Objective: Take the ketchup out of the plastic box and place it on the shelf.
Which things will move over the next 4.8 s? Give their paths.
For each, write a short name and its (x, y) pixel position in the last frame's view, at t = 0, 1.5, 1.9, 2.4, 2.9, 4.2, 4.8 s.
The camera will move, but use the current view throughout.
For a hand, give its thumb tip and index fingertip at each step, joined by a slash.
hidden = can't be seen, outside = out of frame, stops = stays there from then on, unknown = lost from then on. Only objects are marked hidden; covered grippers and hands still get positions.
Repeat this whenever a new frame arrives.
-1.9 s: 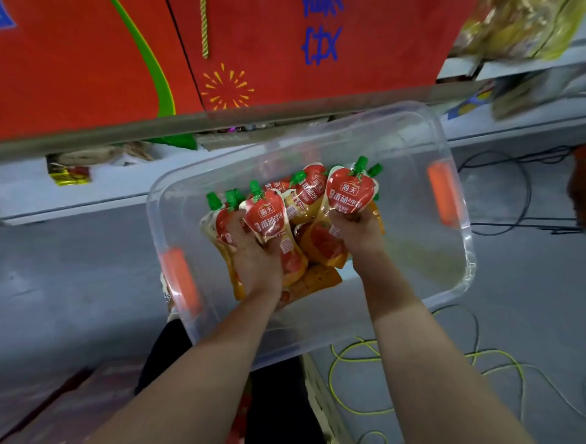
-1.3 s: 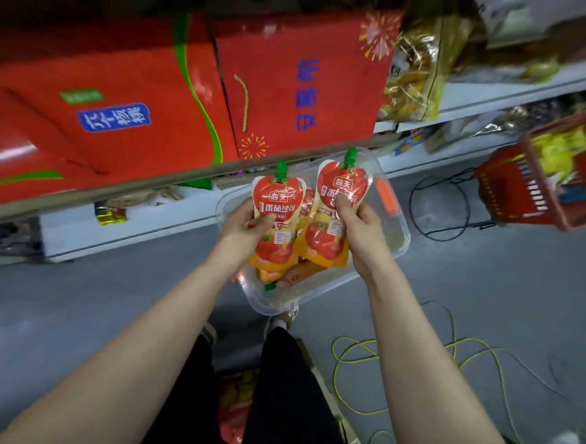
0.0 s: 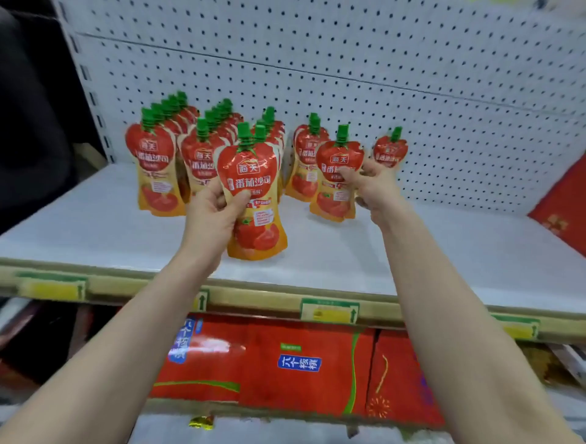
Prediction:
red ketchup pouch with green cap: (336, 179) (313, 143) (313, 143) (313, 143) hidden hidden hidden
red ketchup pouch with green cap: (252, 197) (325, 201) (320, 184) (309, 177) (308, 167) stops
left hand: (247, 191)/(248, 175) (302, 220)/(301, 206) (310, 226)/(302, 204) (310, 219)/(296, 196) (318, 227)/(319, 207) outside outside
right hand: (342, 168)/(343, 162) (341, 173)/(340, 174) (338, 160)/(335, 163) (324, 153)/(321, 155) (374, 194)/(372, 192) outside outside

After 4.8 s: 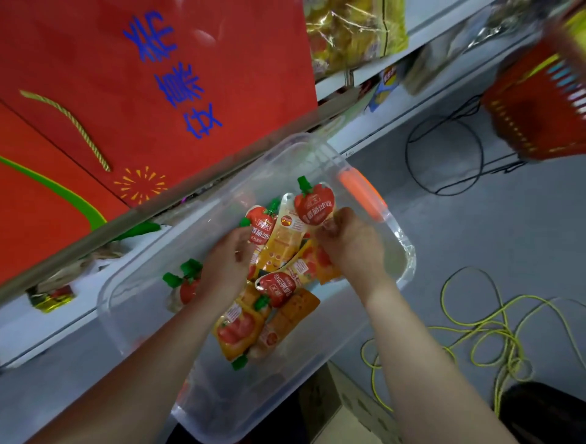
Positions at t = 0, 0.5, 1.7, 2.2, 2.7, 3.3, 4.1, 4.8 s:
red ketchup pouch with green cap: (319, 224) (332, 233) hidden hidden hidden hidden hidden hidden
left hand: (254, 243)/(252, 227) (298, 242)/(286, 223) unknown
right hand: (321, 226)/(333, 224) (323, 238)/(340, 224) unknown

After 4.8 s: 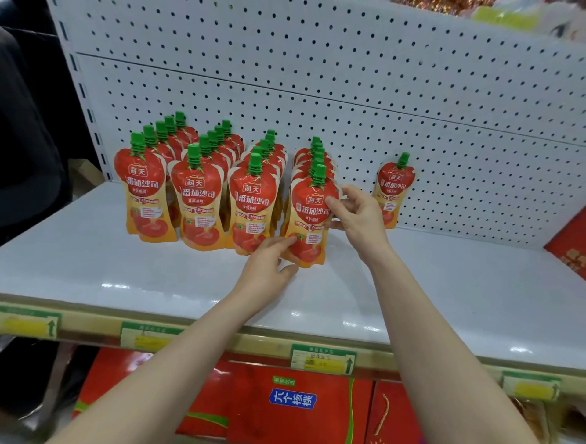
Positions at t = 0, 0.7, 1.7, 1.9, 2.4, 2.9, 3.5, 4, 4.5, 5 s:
red ketchup pouch with green cap: (309, 220) (310, 220) hidden hidden hidden hidden hidden (321, 210) stops
red ketchup pouch with green cap: hidden hidden outside outside outside outside outside outside (451, 343) (368, 190)
red ketchup pouch with green cap: hidden hidden outside outside outside outside outside outside (304, 316) (298, 227)
left hand: (296, 262)/(295, 232) (295, 268)/(294, 236) outside outside outside outside outside outside (301, 275)/(304, 259) (291, 196)/(291, 186)
right hand: (329, 195)/(326, 191) (324, 206)/(327, 195) outside outside outside outside outside outside (445, 291)/(447, 299) (369, 175)/(371, 177)

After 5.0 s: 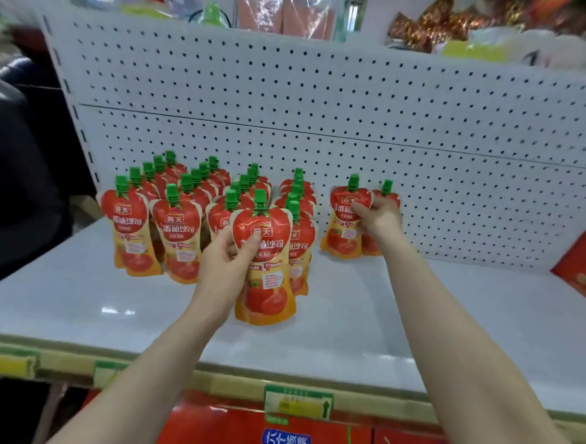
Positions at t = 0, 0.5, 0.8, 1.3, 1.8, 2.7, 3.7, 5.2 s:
red ketchup pouch with green cap: (299, 247) (299, 247) (299, 247) (299, 247) (299, 247) (324, 270) (339, 232) hidden
red ketchup pouch with green cap: (346, 221) (333, 217) (332, 211) (332, 211) (332, 211) hidden hidden hidden
red ketchup pouch with green cap: (264, 264) (271, 268) (283, 273) (358, 280) (342, 225) (334, 199) (334, 199) hidden
left hand: (259, 232)/(260, 222) (266, 243)/(266, 226) (280, 248)/(280, 233) (318, 266)/(313, 245) (287, 229)/(281, 204) (308, 223)/(305, 197) (293, 211)/(295, 182) outside
right hand: (350, 204)/(352, 206) (338, 201)/(344, 200) (352, 198)/(352, 202) (375, 250)/(372, 246) (354, 206)/(352, 210) (333, 247)/(333, 244) (350, 211)/(346, 212) outside

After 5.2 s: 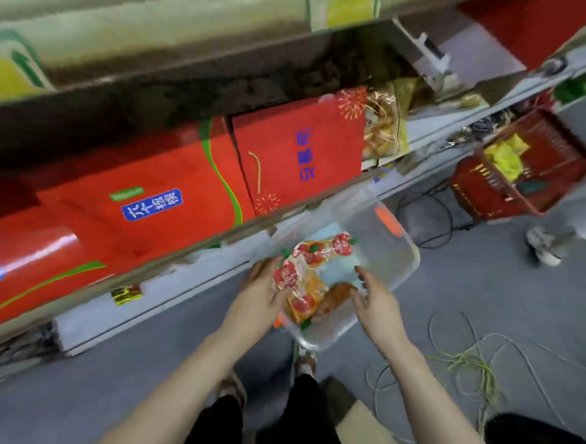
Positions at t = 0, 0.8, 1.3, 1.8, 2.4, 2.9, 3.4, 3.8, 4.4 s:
red ketchup pouch with green cap: (330, 248) (330, 248) (362, 258) (360, 261) (362, 242) (297, 230) hidden outside outside
red ketchup pouch with green cap: (303, 254) (306, 257) (328, 247) (343, 247) (316, 235) (188, 228) hidden hidden hidden
left hand: (288, 284)/(283, 251) (309, 254)/(306, 252) (340, 241)/(331, 238) (350, 250)/(342, 248) (317, 221)/(315, 215) (193, 205)/(199, 192) unknown
right hand: (353, 293)/(355, 269) (353, 255)/(349, 253) (368, 241)/(363, 241) (375, 250)/(370, 246) (367, 222)/(370, 216) (294, 163)/(308, 155) unknown

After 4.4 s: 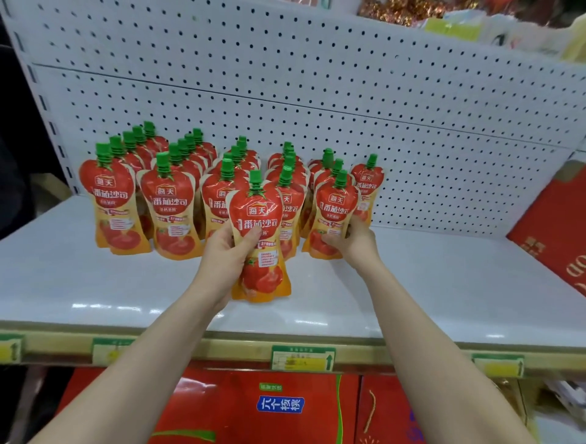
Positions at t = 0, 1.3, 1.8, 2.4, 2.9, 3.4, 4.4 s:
red ketchup pouch with green cap: (331, 220) (330, 196) (330, 196) hidden hidden hidden hidden
red ketchup pouch with green cap: (260, 243) (337, 233) (335, 224) (337, 230) hidden hidden hidden
left hand: (259, 226)/(260, 214) (308, 271)/(314, 252) (314, 269)/(313, 240) (316, 284)/(316, 253) outside outside outside
right hand: (322, 235)/(335, 217) (354, 210)/(351, 208) (350, 203)/(346, 198) (383, 248)/(386, 237) outside outside outside

